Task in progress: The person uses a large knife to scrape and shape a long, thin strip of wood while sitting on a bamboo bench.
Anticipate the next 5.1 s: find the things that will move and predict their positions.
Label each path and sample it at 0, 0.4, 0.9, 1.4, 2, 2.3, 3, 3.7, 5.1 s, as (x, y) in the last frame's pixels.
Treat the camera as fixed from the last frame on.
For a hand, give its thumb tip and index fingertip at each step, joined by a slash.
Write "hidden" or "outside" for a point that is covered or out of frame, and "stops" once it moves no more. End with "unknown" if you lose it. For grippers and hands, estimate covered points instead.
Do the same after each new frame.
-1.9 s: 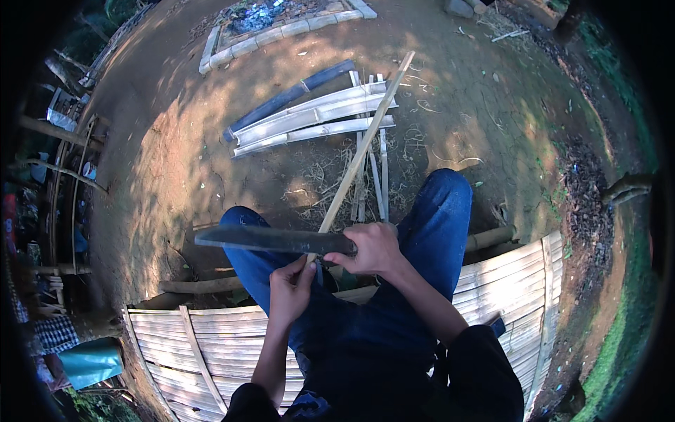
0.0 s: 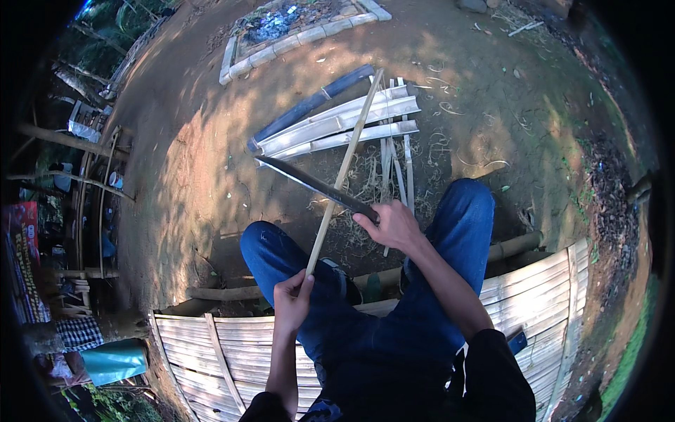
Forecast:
large dark-bladed knife: (325, 190) (340, 170) (357, 145) (324, 211) (335, 172) (318, 231) (325, 193) (318, 244) (311, 216)
long thin bamboo strip: (344, 172) (347, 181) (349, 184) (347, 183) (329, 162) (337, 161) (346, 164) (340, 182) (352, 181)
left hand: (311, 277)/(315, 271) (313, 280)/(315, 272) (314, 287)/(318, 279) (315, 285)/(317, 277) (303, 283)/(309, 275) (309, 275)/(315, 274) (312, 267)/(324, 272) (300, 286)/(311, 299) (320, 265)/(326, 263)
right hand: (355, 223)/(373, 220) (357, 217)/(378, 216) (372, 188)/(390, 200) (362, 219)/(384, 215) (364, 206)/(383, 202) (355, 241)/(375, 230) (352, 233)/(370, 231) (353, 244)/(368, 236) (341, 253)/(354, 249)

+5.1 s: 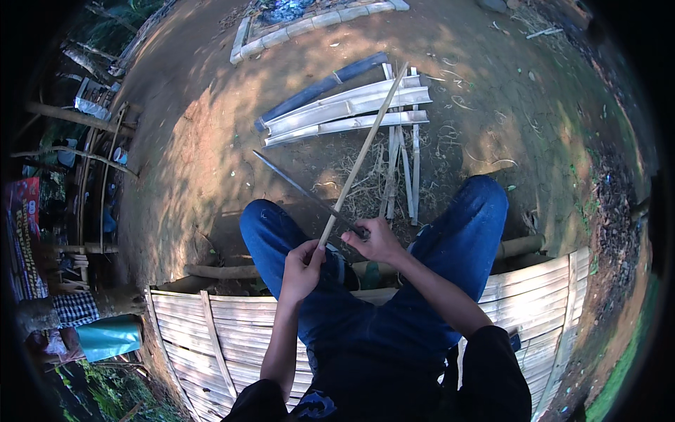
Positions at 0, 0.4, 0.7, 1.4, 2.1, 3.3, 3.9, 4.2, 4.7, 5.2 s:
large dark-bladed knife: (313, 197) (319, 191) (289, 255) (335, 194) (391, 149) (321, 180) (318, 188) (312, 220) (300, 259) (308, 234)
long thin bamboo strip: (358, 165) (367, 173) (359, 168) (368, 173) (385, 172) (329, 160) (326, 159) (339, 162) (352, 166) (338, 159)
left hand: (319, 247)/(325, 246) (327, 249)/(332, 241) (318, 251)/(326, 243) (337, 249)/(338, 244) (339, 268)/(338, 276) (304, 264)/(313, 278) (301, 263)/(311, 280) (306, 267)/(313, 285) (314, 262)/(321, 283) (309, 264)/(311, 281)
right hand: (342, 237)/(355, 234) (341, 244)/(350, 245) (331, 266)/(351, 253) (344, 244)/(352, 244) (367, 210)/(376, 214) (351, 218)/(368, 220) (345, 226)/(366, 223) (347, 231)/(370, 227) (338, 258)/(360, 244) (341, 244)/(363, 237)

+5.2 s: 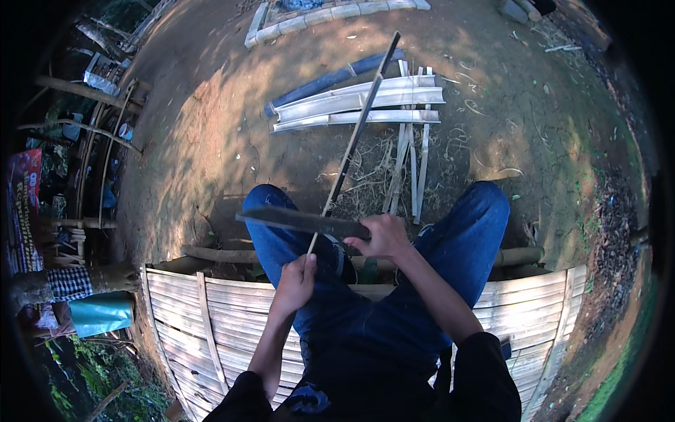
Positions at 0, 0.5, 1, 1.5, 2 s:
large dark-bladed knife: (312, 224) (323, 192) (346, 160) (321, 218) (319, 205)
long thin bamboo strip: (350, 151) (344, 154) (335, 173) (369, 157) (360, 161)
left hand: (311, 254)/(311, 272) (310, 256)/(309, 273) (303, 267)/(301, 287) (321, 260)/(319, 276) (324, 257)/(323, 269)
right hand: (346, 237)/(367, 231) (349, 223)/(366, 221) (362, 201)/(376, 208) (353, 236)/(372, 226) (351, 232)/(367, 227)

